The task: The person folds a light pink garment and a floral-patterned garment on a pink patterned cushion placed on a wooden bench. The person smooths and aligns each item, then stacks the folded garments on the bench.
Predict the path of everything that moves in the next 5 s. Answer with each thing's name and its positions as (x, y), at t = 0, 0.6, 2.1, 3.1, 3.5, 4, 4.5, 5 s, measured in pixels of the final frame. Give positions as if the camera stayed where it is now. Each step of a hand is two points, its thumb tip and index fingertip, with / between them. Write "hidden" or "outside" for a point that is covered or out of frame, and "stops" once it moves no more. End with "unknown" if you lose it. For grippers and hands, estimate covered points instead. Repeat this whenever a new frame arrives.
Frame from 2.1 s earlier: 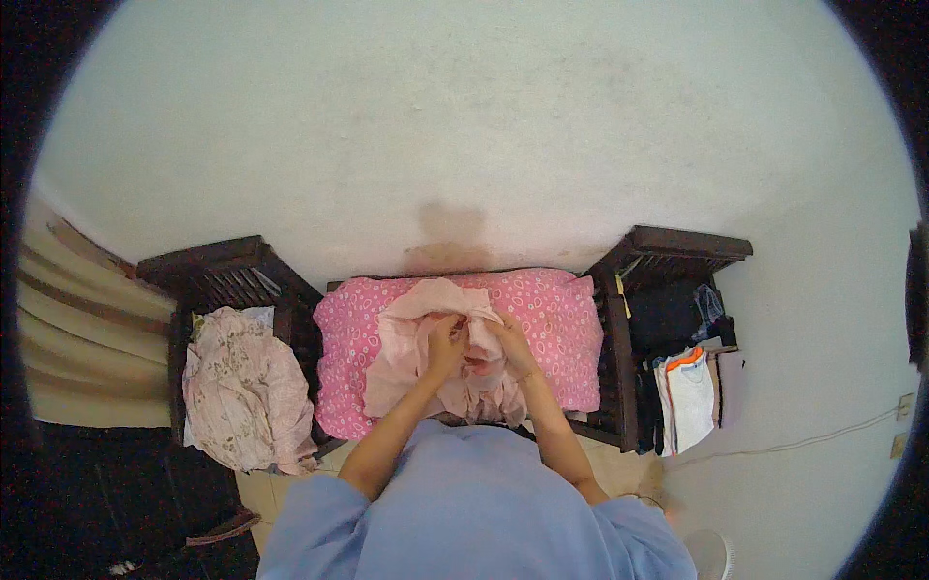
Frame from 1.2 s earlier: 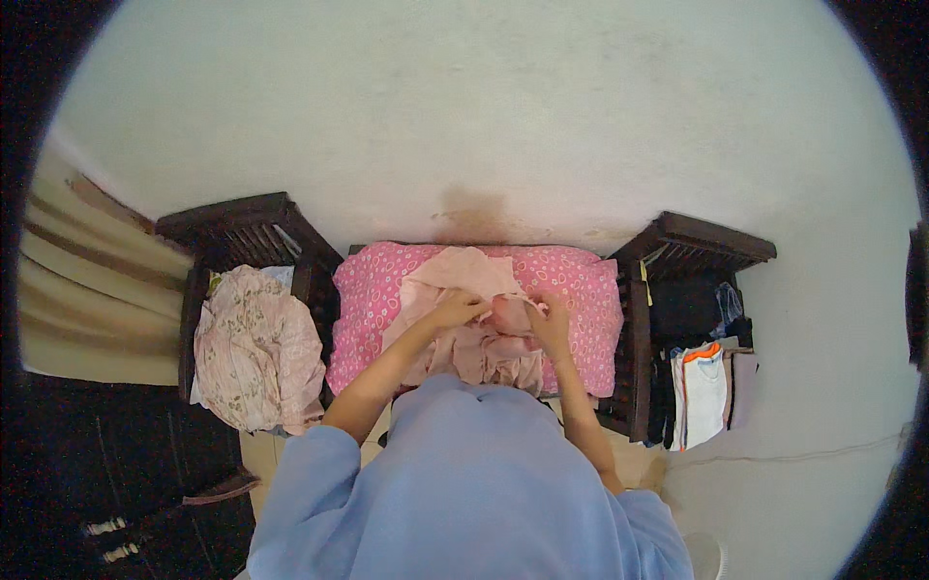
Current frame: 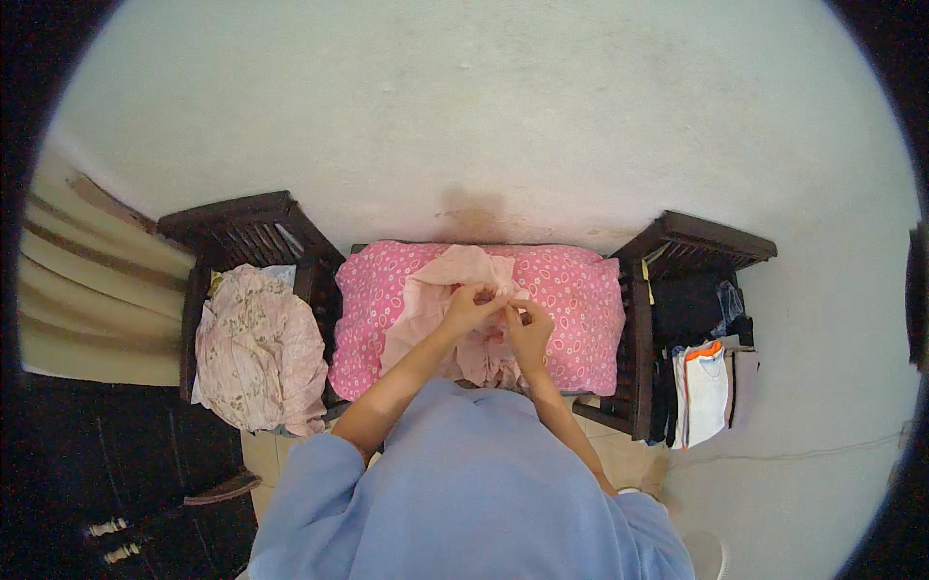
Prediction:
left hand: (504, 296)/(501, 296) (488, 304)/(488, 306) (472, 302)/(475, 299) (455, 302)/(461, 298) (434, 309)/(437, 298) (452, 320)/(455, 317) (479, 337)/(481, 338) (478, 337)/(479, 336)
right hand: (510, 306)/(512, 301) (496, 306)/(495, 300) (496, 306)/(500, 288) (459, 321)/(465, 313) (495, 314)/(501, 308) (513, 314)/(512, 309) (486, 341)/(488, 334) (491, 338)/(494, 329)

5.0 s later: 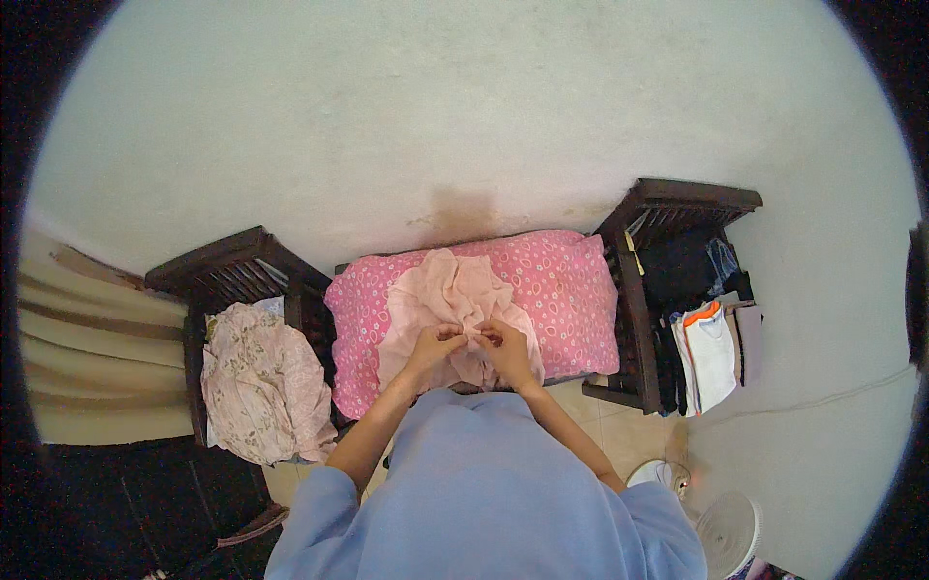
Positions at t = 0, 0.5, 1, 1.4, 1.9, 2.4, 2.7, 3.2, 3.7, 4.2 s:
left hand: (464, 338)/(466, 336) (453, 327)/(455, 321) (454, 329)/(452, 321) (454, 332)/(451, 325) (450, 334)/(450, 331) (450, 326)/(455, 329) (454, 331)/(458, 333) (449, 319)/(456, 320) (457, 313)/(462, 311) (449, 296)/(450, 287)
right hand: (477, 336)/(479, 327) (465, 327)/(464, 318) (464, 330)/(461, 314) (458, 329)/(450, 321) (456, 332)/(454, 321) (462, 330)/(458, 323) (464, 331)/(460, 324) (465, 330)/(456, 317) (473, 326)/(463, 310) (469, 309)/(473, 293)

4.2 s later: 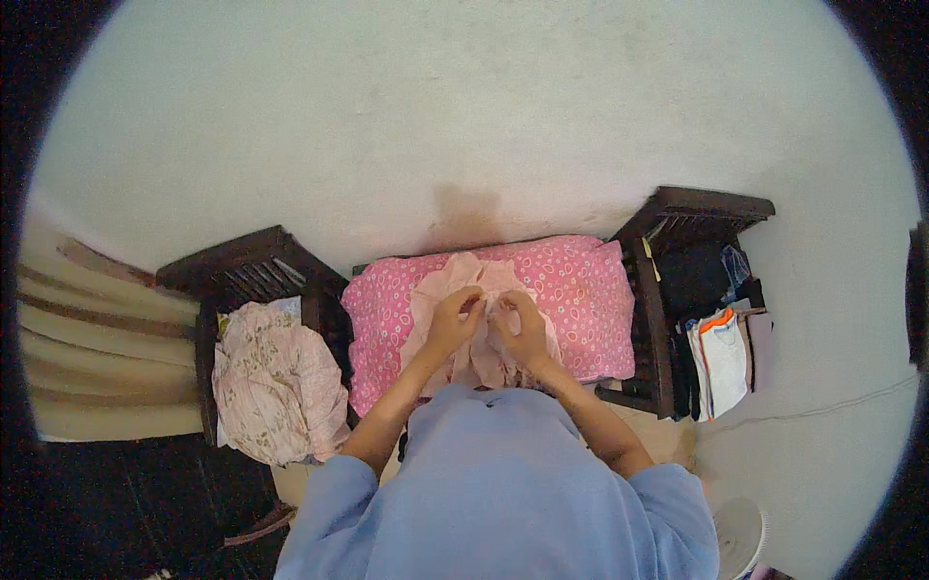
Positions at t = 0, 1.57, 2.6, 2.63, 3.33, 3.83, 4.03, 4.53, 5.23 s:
light pink shirt: (476, 316) (502, 313) (511, 324) (511, 323) (503, 320) stops
left hand: (479, 301)/(481, 293) (468, 249)/(478, 237) (465, 314)/(469, 303) (466, 316)/(469, 305) (490, 308)/(488, 303) (499, 313)/(497, 307) (507, 323)/(502, 321) (523, 345)/(519, 345) (500, 336)/(501, 340)
right hand: (499, 314)/(504, 299) (615, 275)/(615, 264) (598, 340)/(598, 338) (594, 340)/(594, 339) (529, 297)/(529, 288) (529, 299)/(531, 290) (536, 297)/(543, 289) (531, 341)/(537, 333) (511, 347)/(514, 340)

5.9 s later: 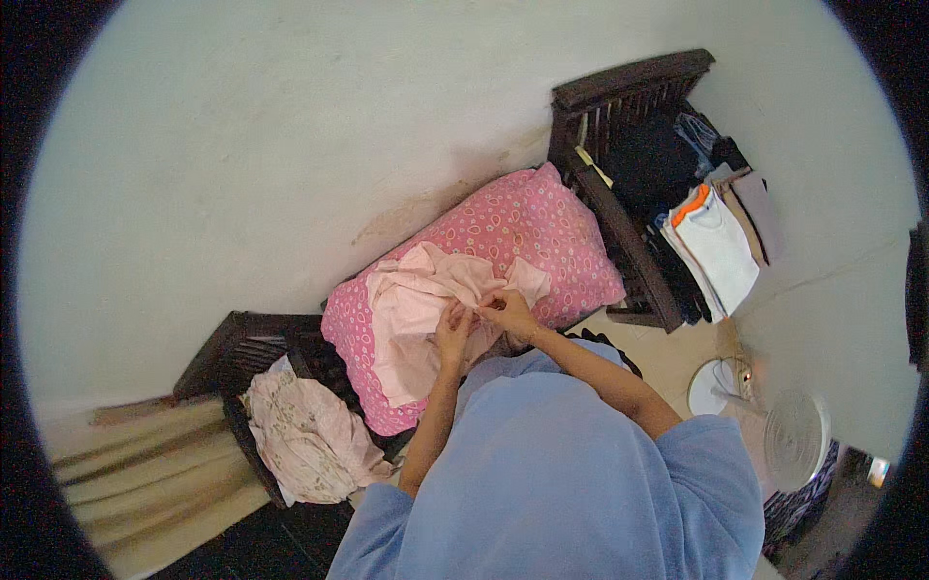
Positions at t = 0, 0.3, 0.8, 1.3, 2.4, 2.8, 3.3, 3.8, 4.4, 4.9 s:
light pink shirt: (446, 313) (447, 308) (447, 313) (444, 312) (441, 307) (455, 309) (444, 309) (429, 312) stops
left hand: (468, 310)/(467, 305) (474, 307)/(476, 304) (473, 322)/(469, 319) (459, 312)/(454, 309) (444, 299)/(445, 295) (389, 286)/(392, 280) (437, 316)/(426, 314) (415, 313)/(419, 314) (390, 322)/(380, 304) (394, 329)/(389, 327)
right hand: (483, 310)/(482, 309) (487, 306)/(486, 304) (483, 315)/(484, 311) (469, 308)/(468, 297) (534, 380)/(515, 386) (704, 469)/(712, 522) (471, 292)/(471, 285) (426, 339)/(425, 326) (447, 296)/(444, 282) (440, 306)/(434, 294)

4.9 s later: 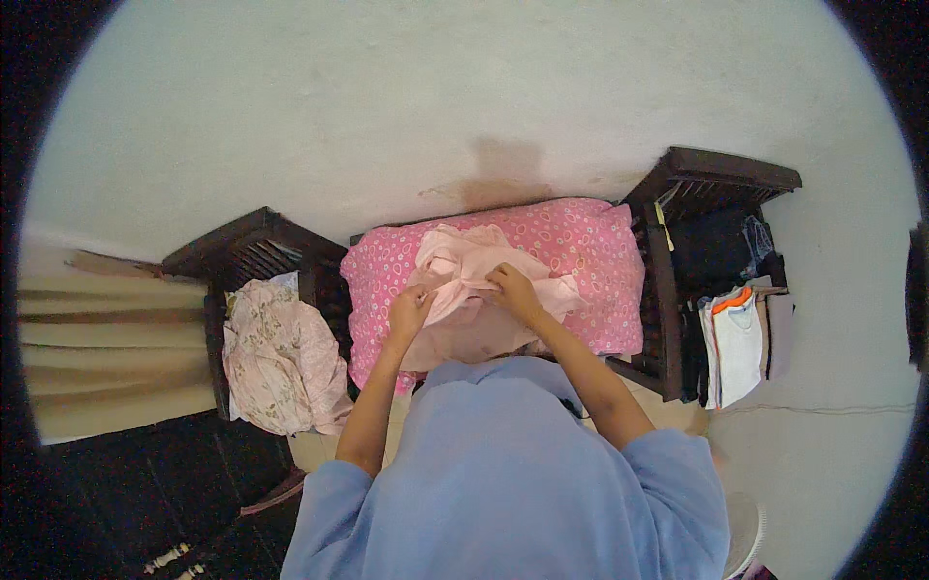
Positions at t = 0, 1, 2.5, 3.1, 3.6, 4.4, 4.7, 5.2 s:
light pink shirt: (479, 293) (483, 296) (467, 297) (465, 300) stops
left hand: (436, 295)/(430, 290) (498, 306)/(499, 306) (481, 312)/(484, 309) (480, 317)/(479, 317) (472, 319)/(467, 319) (473, 315)/(478, 310) (472, 313)/(477, 307) (475, 301)/(473, 295)
right hand: (491, 292)/(490, 279) (519, 304)/(523, 297) (493, 304)/(492, 303) (487, 313)/(485, 308) (478, 315)/(472, 307) (476, 308)/(476, 302) (474, 306)/(475, 299) (476, 302)/(475, 294)

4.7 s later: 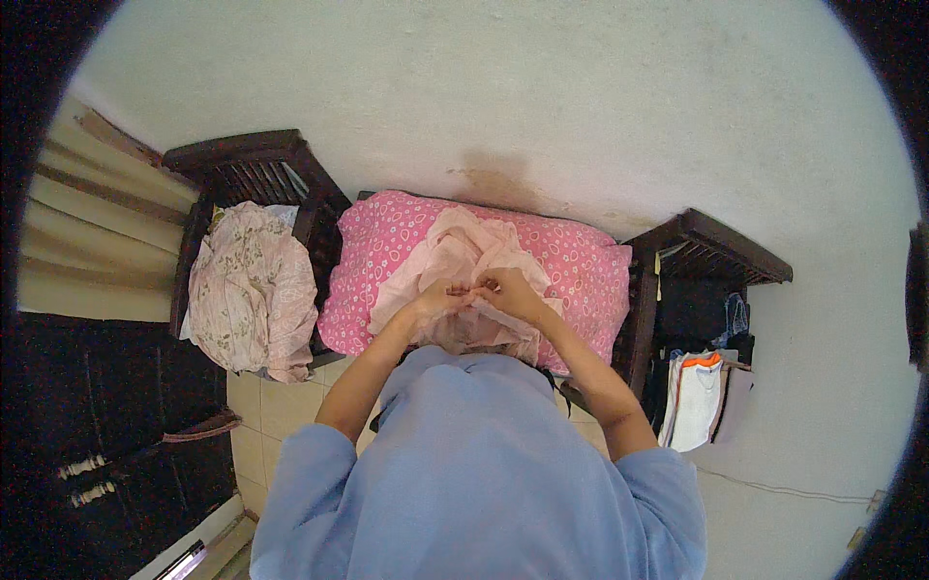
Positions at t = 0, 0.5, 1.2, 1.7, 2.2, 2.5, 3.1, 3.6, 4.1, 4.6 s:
light pink shirt: (464, 281) (464, 280) (468, 277) (483, 281) (489, 281) (483, 284) (496, 284) stops
left hand: (473, 298)/(478, 294) (480, 287)/(478, 282) (479, 295)/(479, 288) (499, 280)/(494, 280) (482, 270)/(480, 270) (471, 279)/(469, 279) (512, 279)/(511, 281) (519, 295)/(519, 295) stops
right hand: (479, 292)/(480, 285) (482, 288)/(482, 280) (488, 303)/(488, 291) (539, 276)/(533, 260) (506, 293)/(511, 274) (491, 272)/(499, 256) (546, 280)/(542, 271) (540, 300)/(536, 300) (540, 297)/(538, 295) (534, 298)/(535, 290)

